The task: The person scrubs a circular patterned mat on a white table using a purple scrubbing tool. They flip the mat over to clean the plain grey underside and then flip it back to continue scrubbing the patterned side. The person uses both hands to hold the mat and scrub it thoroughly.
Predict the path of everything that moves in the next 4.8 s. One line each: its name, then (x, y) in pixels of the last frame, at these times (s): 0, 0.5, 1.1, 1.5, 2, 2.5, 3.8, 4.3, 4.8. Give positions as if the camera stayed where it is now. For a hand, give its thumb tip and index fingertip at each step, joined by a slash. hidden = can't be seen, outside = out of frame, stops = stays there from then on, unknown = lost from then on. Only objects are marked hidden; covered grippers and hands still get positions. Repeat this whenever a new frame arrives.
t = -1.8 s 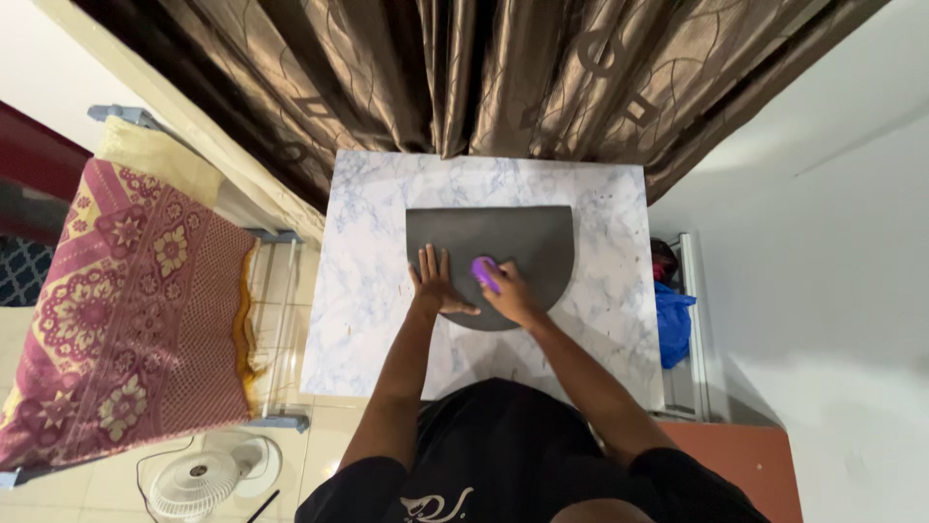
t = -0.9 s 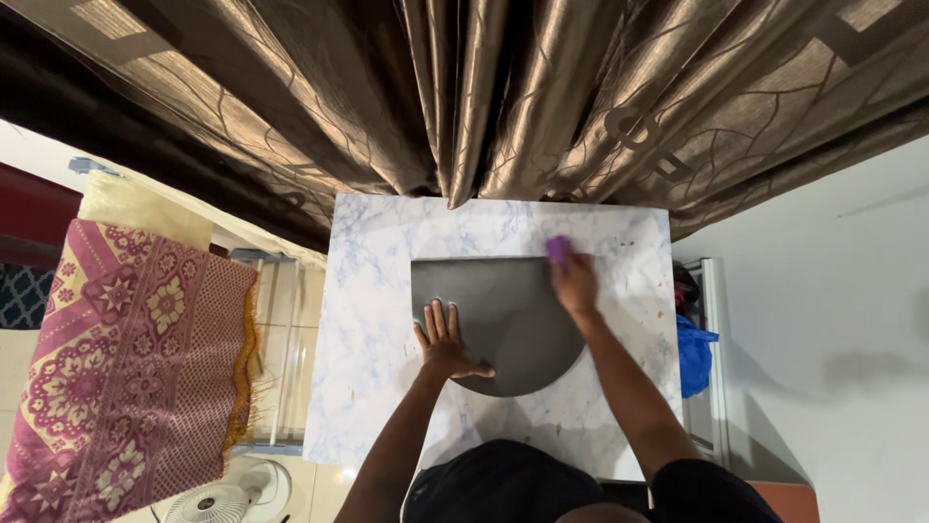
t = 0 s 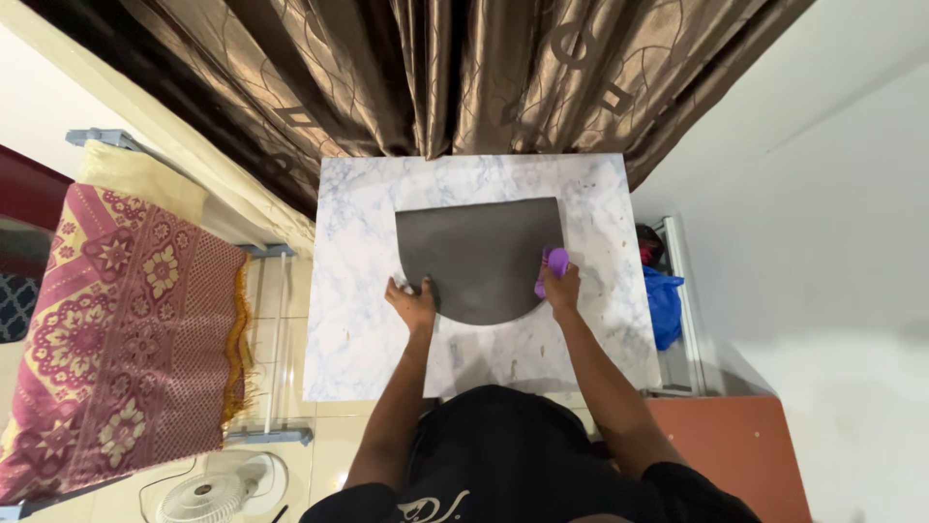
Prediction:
oval patterned mat with grey underside: (480, 259) (480, 251) (473, 260) (488, 253) (499, 220) (475, 228) (475, 228) (477, 237) (471, 236)
purple scrub brush: (553, 269) (482, 287) (523, 262) (649, 251) (647, 169) (461, 235) (493, 279) (580, 264) (588, 259)
left hand: (429, 274)/(388, 270) (430, 235)/(422, 246) (421, 256)/(383, 234) (425, 226)/(421, 214) (432, 156)/(424, 123) (461, 263)/(438, 241) (477, 319)/(456, 269) (482, 311)/(480, 303) (463, 292)/(440, 257)
right hand: (543, 263)/(552, 261) (465, 299)/(487, 269) (505, 262)/(525, 246) (618, 247)/(642, 234) (620, 177)/(637, 165) (456, 243)/(456, 224) (490, 286)/(495, 264) (566, 264)/(576, 258) (569, 258)/(573, 244)

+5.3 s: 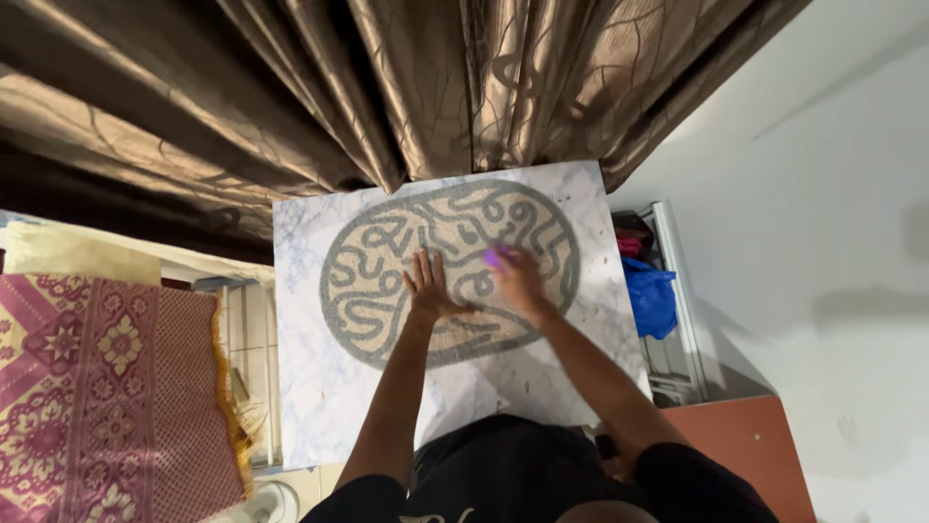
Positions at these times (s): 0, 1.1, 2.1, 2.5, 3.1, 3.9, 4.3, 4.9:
purple scrub brush: (496, 259) (485, 219) (440, 287) (449, 253) (401, 230) (313, 265) (414, 298) (435, 327)
left hand: (475, 314)/(434, 251) (478, 312)/(435, 252) (455, 288)/(440, 285) (455, 256)/(446, 242) (413, 234)/(413, 222) (331, 275)/(314, 250) (421, 304)/(413, 279) (435, 345)/(434, 315)
right hand: (494, 264)/(493, 251) (484, 221)/(476, 216) (447, 311)/(458, 275) (468, 292)/(482, 262) (464, 285)/(480, 255) (465, 291)/(481, 261) (456, 322)/(472, 288) (459, 340)/(477, 299)

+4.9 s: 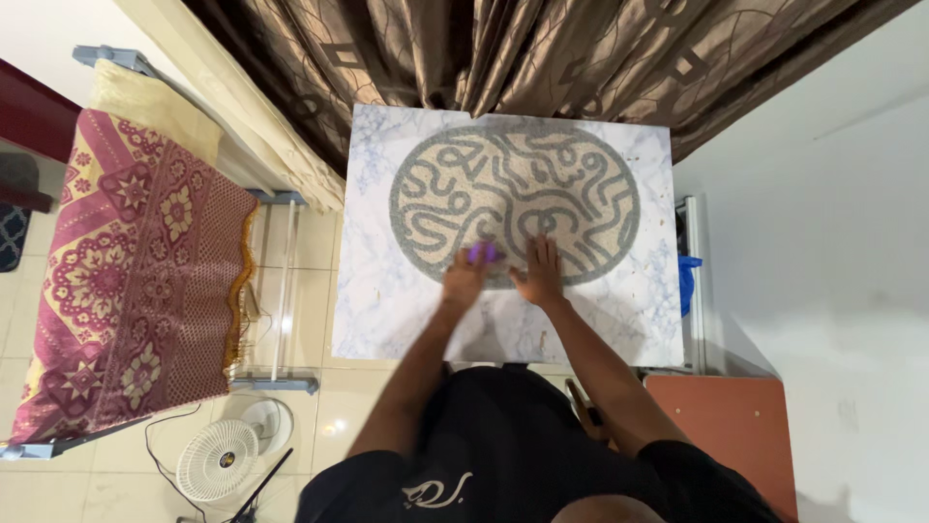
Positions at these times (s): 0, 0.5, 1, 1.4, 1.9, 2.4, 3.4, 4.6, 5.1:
purple scrub brush: (480, 254) (477, 239) (383, 212) (482, 235) (509, 181) (432, 133) (517, 206) (482, 247) (594, 220)
left hand: (477, 271)/(482, 242) (486, 245)/(474, 219) (394, 215)/(374, 202) (490, 243)/(484, 217) (517, 189)/(510, 172) (434, 148)/(427, 115) (521, 213)/(510, 196) (477, 256)/(468, 242) (484, 254)/(464, 228)
right hand: (505, 267)/(529, 233) (509, 266)/(529, 235) (504, 273)/(520, 239) (518, 250)/(529, 225) (517, 243)/(535, 217) (515, 245)/(533, 219) (514, 257)/(533, 225) (480, 271)/(492, 234) (585, 227)/(588, 217)

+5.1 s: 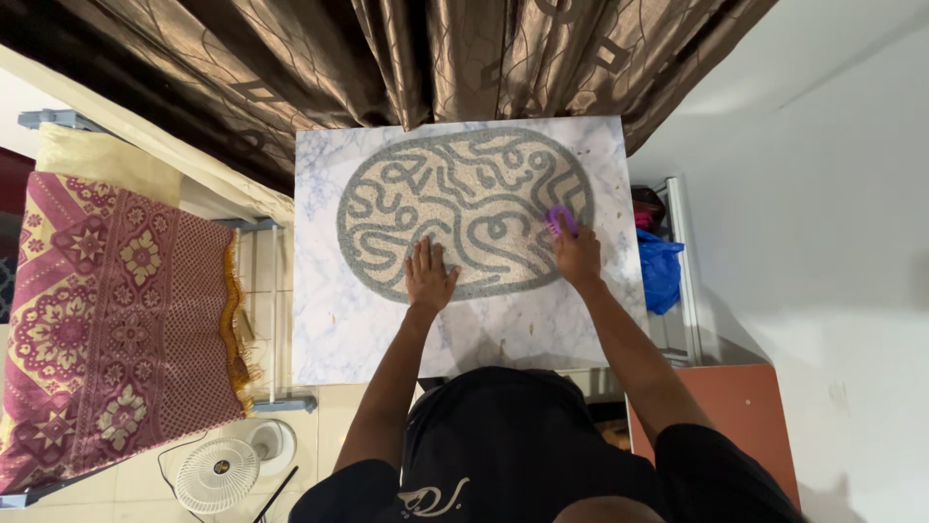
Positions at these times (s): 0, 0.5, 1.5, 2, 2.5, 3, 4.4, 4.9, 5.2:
purple scrub brush: (560, 221) (539, 201) (509, 142) (546, 127) (478, 172) (494, 205) (458, 271) (456, 247) (380, 235)
left hand: (458, 266)/(436, 242) (456, 234)/(439, 211) (466, 206)/(435, 184) (465, 207)/(434, 186) (465, 211)/(434, 188) (460, 229)/(442, 206) (460, 280)/(462, 264) (453, 255)/(441, 240) (392, 257)/(382, 229)
right hand: (552, 229)/(556, 218) (537, 213)/(526, 200) (506, 154)/(501, 134) (535, 138)/(533, 137) (482, 171)/(474, 166) (501, 222)/(500, 203) (494, 290)/(517, 250) (501, 272)/(513, 244) (501, 261)/(518, 232)

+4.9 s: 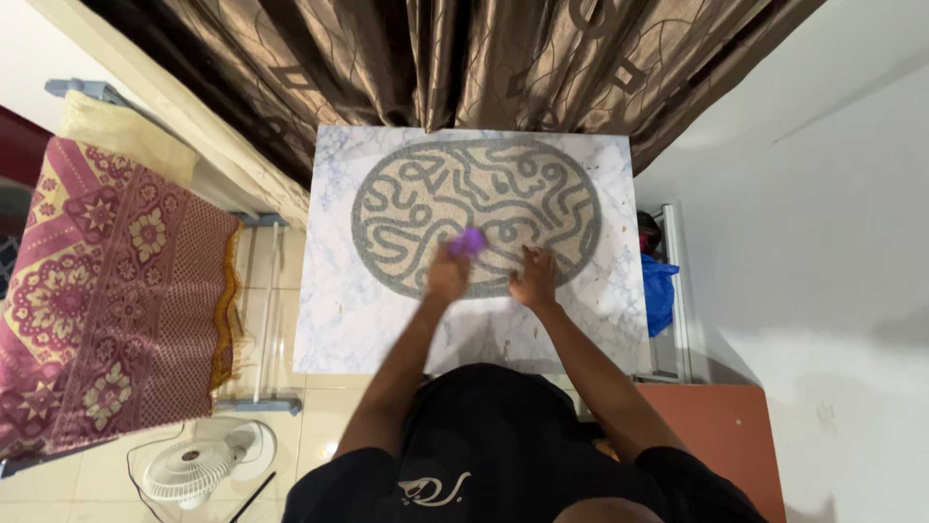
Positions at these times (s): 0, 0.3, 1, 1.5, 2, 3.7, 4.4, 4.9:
oval patterned mat with grey underside: (476, 218) (485, 219) (487, 220) (482, 216) (482, 215) (479, 216) (481, 211) (511, 204)
purple scrub brush: (466, 243) (393, 225) (382, 177) (483, 185) (472, 160) (391, 253) (359, 242) (475, 186)
left hand: (463, 250)/(452, 235) (403, 248)/(395, 221) (396, 189)/(380, 184) (486, 184)/(483, 183) (471, 157)/(458, 163) (405, 260)/(389, 247) (376, 244)/(347, 246) (486, 199)/(464, 169)
right hand: (508, 271)/(521, 245) (509, 259)/(528, 232) (501, 238)/(514, 214) (500, 237)/(513, 212) (498, 238)/(511, 212) (493, 283)/(517, 240) (457, 308)/(462, 276) (466, 249)/(483, 223)

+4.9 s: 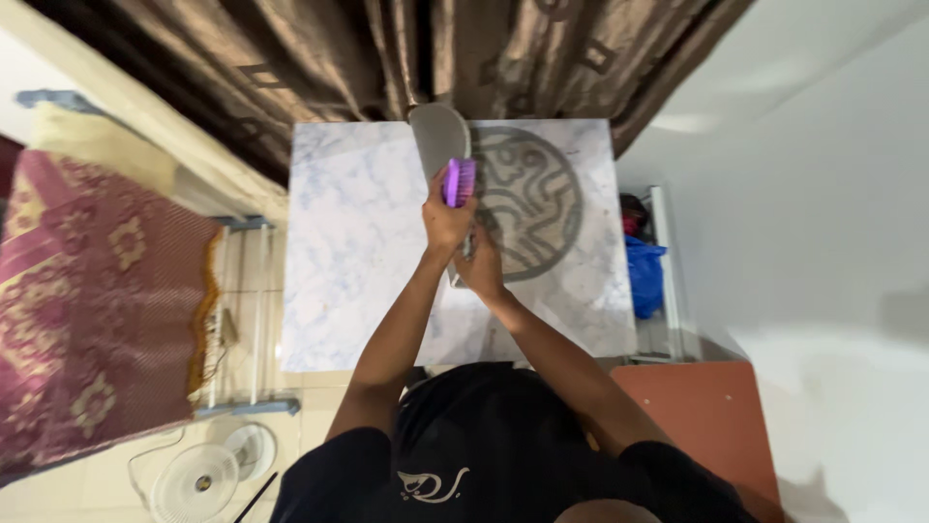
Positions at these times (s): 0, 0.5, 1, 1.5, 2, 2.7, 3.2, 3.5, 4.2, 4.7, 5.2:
oval patterned mat with grey underside: (496, 199) (528, 198) (531, 200) (523, 205) (477, 221) (491, 237) (482, 237) (491, 239) (466, 217) stops
purple scrub brush: (459, 183) (517, 207) (531, 237) (503, 243) (532, 218) (491, 239) (539, 272) (549, 260) (445, 255) (536, 219) (563, 222)
left hand: (470, 196)/(447, 166) (538, 213)/(508, 194) (513, 225)/(514, 225) (483, 222)/(470, 222) (446, 237)/(436, 242) (466, 275)/(459, 283) (412, 221)/(389, 232) (425, 213)/(411, 227) (430, 270)/(412, 246) (435, 272)/(417, 248) (439, 276)/(412, 235)
right hand: (454, 247)/(470, 219) (567, 243)/(589, 235) (515, 240)/(542, 232) (500, 254)/(510, 228) (525, 230)/(532, 226) (490, 249)/(506, 228) (534, 268)/(550, 269) (548, 250)/(555, 266) (449, 265)/(454, 238) (520, 230)/(528, 216) (548, 228)/(561, 210)

